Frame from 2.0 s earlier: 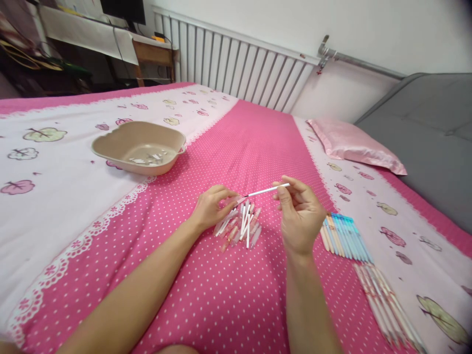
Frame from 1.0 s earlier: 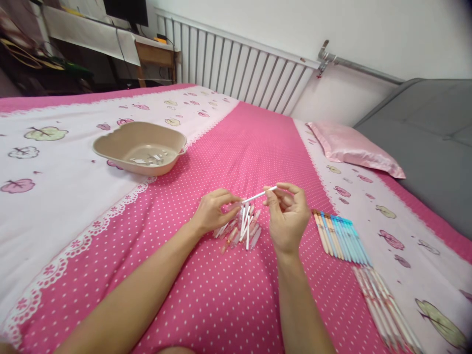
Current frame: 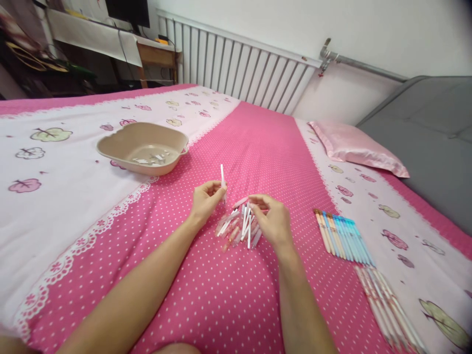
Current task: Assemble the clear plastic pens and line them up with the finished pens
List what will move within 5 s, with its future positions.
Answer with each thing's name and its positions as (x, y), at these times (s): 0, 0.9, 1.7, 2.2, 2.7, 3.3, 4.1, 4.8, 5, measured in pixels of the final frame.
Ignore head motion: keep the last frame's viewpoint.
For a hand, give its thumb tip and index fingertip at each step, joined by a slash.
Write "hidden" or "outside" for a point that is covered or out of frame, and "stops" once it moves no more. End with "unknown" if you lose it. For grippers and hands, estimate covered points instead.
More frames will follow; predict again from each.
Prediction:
white pen refill: (223, 179) (224, 180) (224, 180) (223, 179) (224, 180) (224, 179) (246, 204) stops
translucent pen grip section: (223, 191) (224, 191) (224, 191) (224, 190) (225, 190) (224, 189) (237, 210) stops
clear plastic pen barrel: (222, 223) (222, 223) (222, 223) (222, 223) (222, 223) (244, 208) (280, 188) (273, 187) (268, 188)
left hand: (229, 188)/(227, 188) (230, 189)/(227, 187) (230, 188)/(227, 188) (230, 188)/(227, 188) (229, 188)/(227, 188) (230, 189)/(227, 189) (243, 215)/(244, 214) stops
right hand: (252, 204)/(248, 197) (250, 220)/(245, 216) (237, 221)/(232, 220) (232, 218)/(225, 211) (229, 217)/(231, 221) (238, 210)/(237, 205) (276, 190)/(294, 177) (269, 191)/(285, 174) (264, 193)/(282, 174)

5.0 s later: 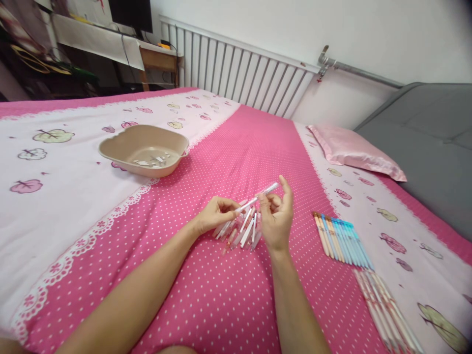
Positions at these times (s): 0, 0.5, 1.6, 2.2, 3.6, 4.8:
clear plastic pen barrel: (267, 191) (260, 192) (257, 193) (254, 193) (259, 197) (256, 195)
right hand: (263, 195)/(281, 177) (255, 198)/(274, 176) (248, 201)/(255, 185) (247, 202)/(248, 196) (243, 204)/(248, 203) (243, 205)/(249, 192)

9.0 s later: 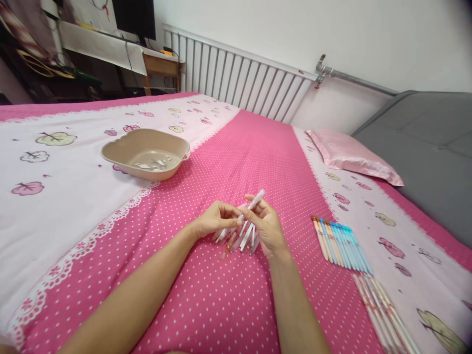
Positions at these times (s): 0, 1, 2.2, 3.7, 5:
translucent pen grip section: (240, 217) (240, 215) (239, 215) (268, 205) hidden
clear plastic pen barrel: (256, 200) (252, 195) (248, 197) (268, 178) (363, 298)
left hand: (244, 225)/(245, 224) (242, 221)/(245, 223) (244, 225)/(235, 221) (212, 206)/(210, 203) (206, 230)/(203, 211)
right hand: (243, 210)/(247, 196) (244, 209)/(248, 196) (241, 210)/(244, 200) (267, 207)/(269, 199) (386, 351)/(381, 335)

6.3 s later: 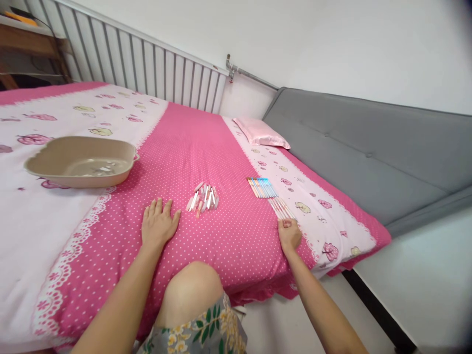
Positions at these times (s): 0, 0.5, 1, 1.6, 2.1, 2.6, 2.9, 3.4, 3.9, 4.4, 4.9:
translucent pink pen grip section: (198, 186) (198, 186) (198, 186) (198, 186) (198, 186) (194, 187) (194, 186) (193, 186) (186, 180) stops
white pen refill: hidden hidden hidden hidden (209, 199) (209, 199) (209, 199) (209, 199) (208, 192) (206, 184) (204, 176)
right hand: (281, 220)/(285, 221) (282, 223)/(288, 221) (227, 199)/(232, 195) (198, 188)/(196, 185) (210, 178)/(201, 178) (209, 186)/(208, 183) (207, 194)/(205, 189) (208, 192)/(207, 189) (204, 196)/(198, 201) (202, 198)/(198, 201) (205, 177)/(203, 174)

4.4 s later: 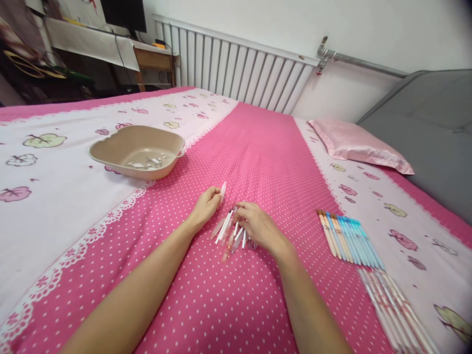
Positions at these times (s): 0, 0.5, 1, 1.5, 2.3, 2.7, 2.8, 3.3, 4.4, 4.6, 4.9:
translucent pink pen grip section: (223, 191) (224, 190) (237, 198) (237, 201) (237, 204) (237, 204) (237, 205) (228, 193) (222, 191) stops
white pen refill: (251, 205) (251, 193) (271, 186) (273, 186) (264, 189) (256, 191) (248, 195) (232, 182) (224, 180) stops
left hand: (220, 198)/(222, 198) (224, 197)/(223, 195) (236, 202)/(239, 198) (235, 205)/(242, 202) (240, 207)/(244, 204) (240, 208)/(244, 204) (241, 207)/(244, 204) (231, 199)/(233, 197) (224, 196)/(226, 194) stops
right hand: (241, 221)/(234, 224) (251, 196)/(250, 191) (276, 188)/(291, 166) (276, 190)/(294, 169) (266, 191)/(281, 173) (259, 193)/(268, 176) (255, 195)/(258, 179) (264, 201)/(262, 190) (255, 214)/(252, 209) (255, 218)/(252, 210) (255, 218)/(251, 210)

